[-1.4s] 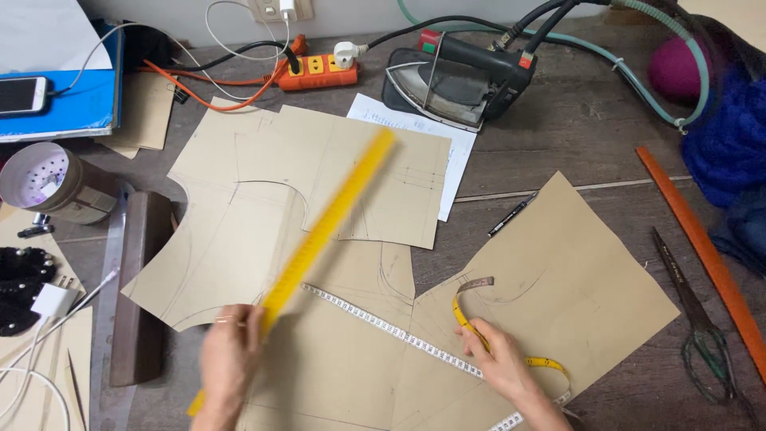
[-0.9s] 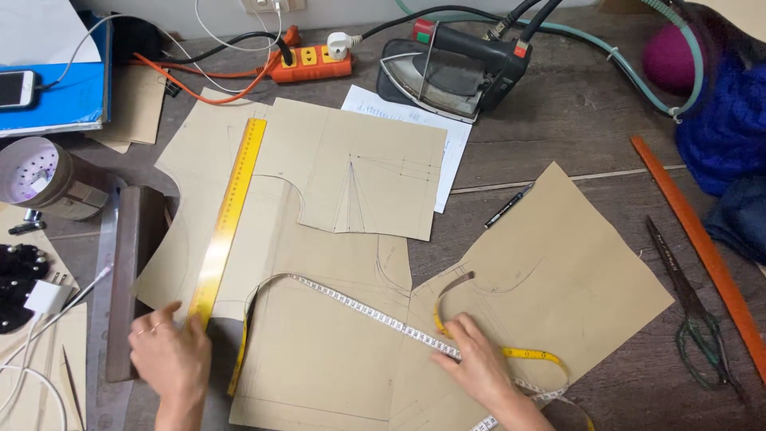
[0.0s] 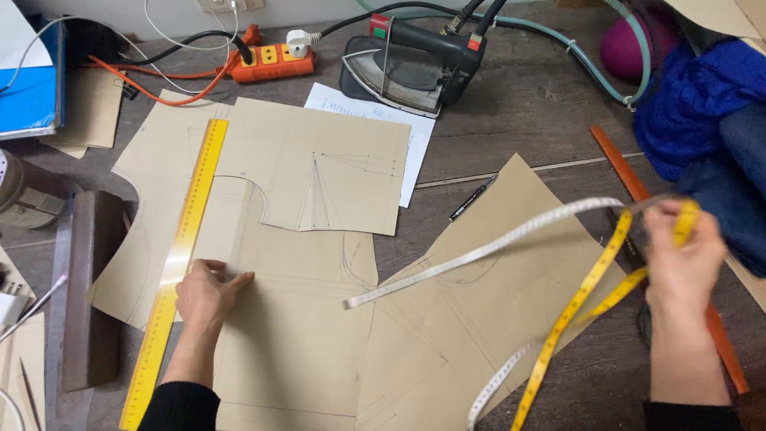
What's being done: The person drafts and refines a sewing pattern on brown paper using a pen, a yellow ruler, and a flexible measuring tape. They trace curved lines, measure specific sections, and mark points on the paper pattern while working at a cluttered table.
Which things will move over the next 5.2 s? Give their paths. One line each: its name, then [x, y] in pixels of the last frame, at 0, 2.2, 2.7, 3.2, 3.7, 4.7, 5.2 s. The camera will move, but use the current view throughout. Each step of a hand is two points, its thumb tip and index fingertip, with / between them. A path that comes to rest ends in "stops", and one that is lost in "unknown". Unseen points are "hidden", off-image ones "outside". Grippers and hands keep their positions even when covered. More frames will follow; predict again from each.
yellow and white measuring tape: [622, 227] [558, 211] [530, 234] [528, 227] [544, 218] [508, 210] [497, 209]
brown paper pattern sheet with drawn armhole curve: [291, 329] [433, 354] stops
left hand: [251, 273]/[218, 271] [445, 412]/[425, 383] [397, 369]/[389, 376] [367, 351]/[378, 341] [351, 317]/[355, 304] [329, 306]/[338, 290] [329, 306]/[337, 291]
right hand: [651, 211]/[660, 210] [519, 257]/[514, 270] [465, 266]/[449, 249] [562, 204]/[554, 187] [385, 305]/[381, 298] [362, 295]/[361, 297] [361, 292]/[360, 295]

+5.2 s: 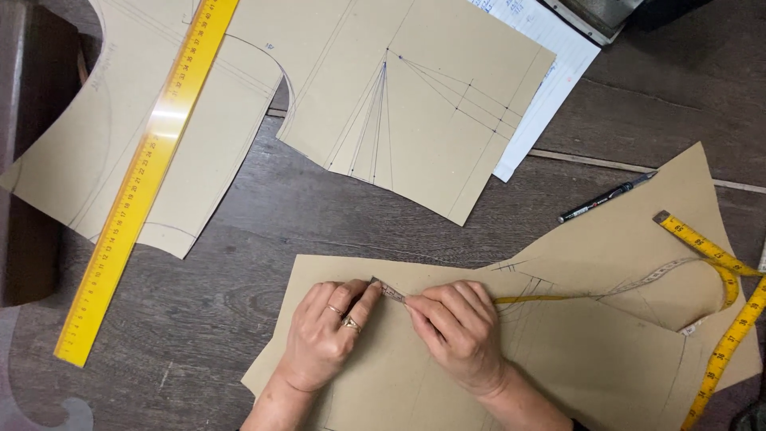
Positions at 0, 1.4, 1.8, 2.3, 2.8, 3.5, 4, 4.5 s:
left hand: [361, 302]/[378, 282] [368, 295]/[382, 277] [368, 292]/[383, 275] [368, 288]/[384, 274] [368, 291]/[384, 274] [413, 305]/[419, 291] stops
right hand: [413, 297]/[411, 301] [428, 300]/[428, 301] [428, 300]/[431, 304] [431, 300]/[433, 301] [434, 296]/[434, 300] [435, 303]/[434, 303] [457, 310]/[459, 311] [459, 308]/[460, 310]

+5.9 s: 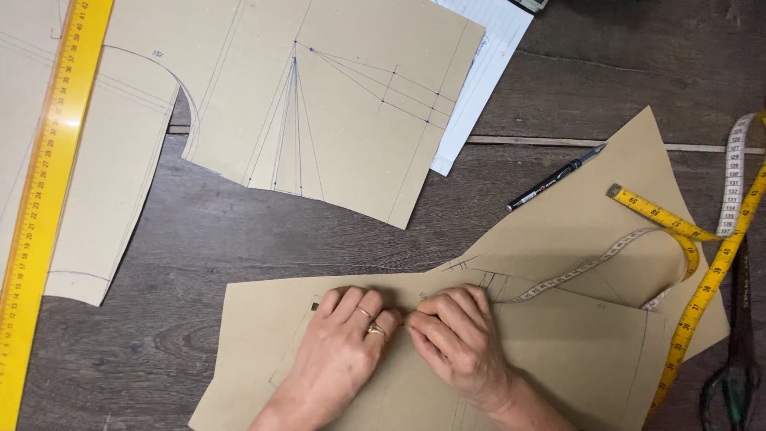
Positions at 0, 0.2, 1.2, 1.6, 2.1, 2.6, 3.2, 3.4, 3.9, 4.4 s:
left hand: [391, 322]/[392, 313] [393, 323]/[394, 310] [391, 323]/[399, 306] [392, 322]/[397, 307] [391, 321]/[400, 304] [419, 328]/[419, 318] [425, 327]/[431, 310] stops
right hand: [411, 318]/[412, 322] [410, 318]/[411, 321] [442, 317]/[445, 323] [444, 315]/[444, 323] [443, 314]/[445, 321] [450, 316]/[447, 322] [468, 317]/[473, 311] [467, 316]/[468, 318] [466, 309]/[464, 316] [493, 314]/[507, 295]

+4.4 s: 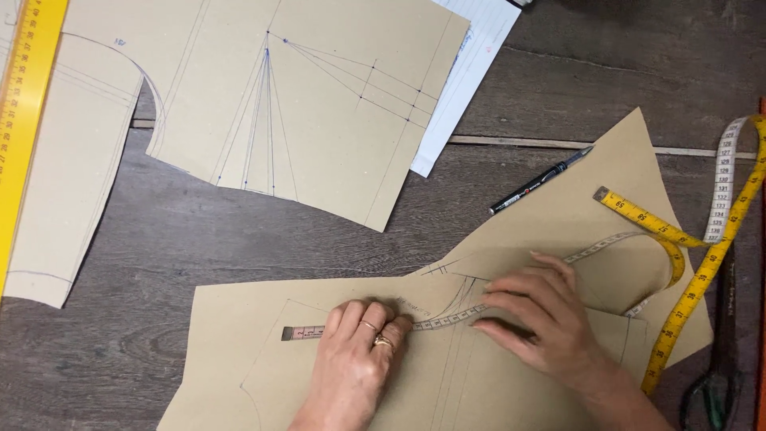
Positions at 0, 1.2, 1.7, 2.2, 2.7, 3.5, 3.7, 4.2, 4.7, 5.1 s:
yellow and white measuring tape: [675, 255] [674, 257] [673, 255] [674, 255] [680, 271] [699, 297] [698, 293] [699, 294] [704, 304] [686, 292]
left hand: [399, 334]/[406, 312] [400, 333]/[406, 314] [401, 334]/[406, 314] [368, 350]/[381, 323] [312, 409]/[332, 371] [319, 389]/[339, 375] [319, 390]/[338, 375] [318, 389]/[337, 375] [291, 359]/[310, 342] [273, 336]/[298, 319]
right hand: [470, 320]/[484, 302] [445, 326]/[445, 334] [430, 326]/[434, 326] [430, 326]/[428, 331] [440, 397]/[436, 399] [405, 411]/[418, 357] [394, 402]/[408, 343] [417, 390]/[437, 336] [388, 370]/[386, 377] [356, 345]/[357, 345]

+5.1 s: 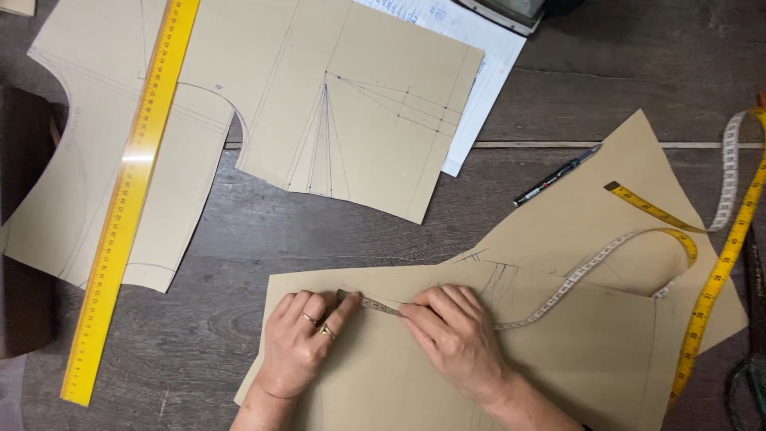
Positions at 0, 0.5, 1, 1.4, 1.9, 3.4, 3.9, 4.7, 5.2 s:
yellow and white measuring tape: [687, 243] [671, 236] [667, 236] [666, 237] [670, 237] [673, 240] [677, 236] stops
left hand: [336, 307]/[356, 292] [333, 306]/[352, 287] [332, 305]/[351, 286] [331, 305]/[351, 287] [335, 302]/[352, 282] [394, 307]/[396, 300] stops
right hand: [405, 313]/[406, 312] [408, 304]/[410, 310] [410, 303]/[409, 310] [409, 303]/[409, 311] [411, 302]/[414, 309] [411, 303]/[413, 305] [448, 319]/[454, 314] [452, 304]/[452, 309] [453, 304]/[455, 309]

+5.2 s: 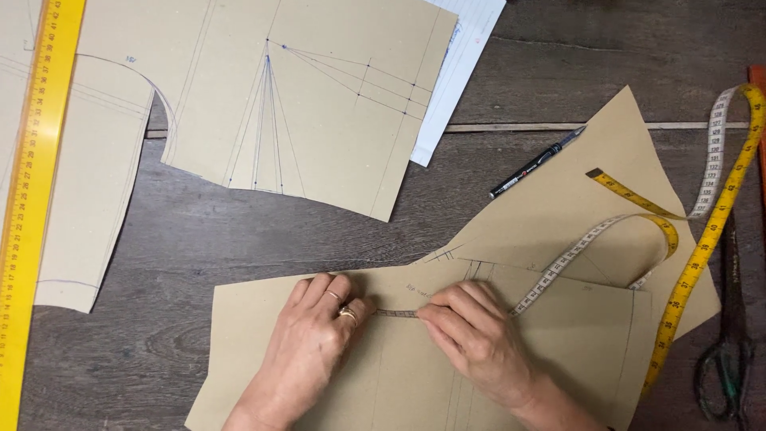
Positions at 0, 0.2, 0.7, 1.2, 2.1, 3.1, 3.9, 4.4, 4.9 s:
yellow and white measuring tape: [670, 232] [670, 232] [667, 229] [666, 230] [667, 225] [670, 227] [665, 222] stops
left hand: [362, 318]/[368, 302] [378, 321]/[382, 306] [405, 319]/[409, 304] [408, 318]/[412, 303] [412, 317]/[412, 302] [429, 310]/[428, 304] [428, 308]/[427, 303] [433, 309]/[431, 304] [444, 306]/[442, 301]
right hand: [424, 312]/[426, 317] [423, 310]/[425, 317] [423, 318]/[426, 312] [440, 311]/[442, 314] [444, 305]/[440, 309] [463, 303]/[460, 302] [461, 295]/[456, 298] [458, 300]/[455, 301] [464, 297]/[463, 295]

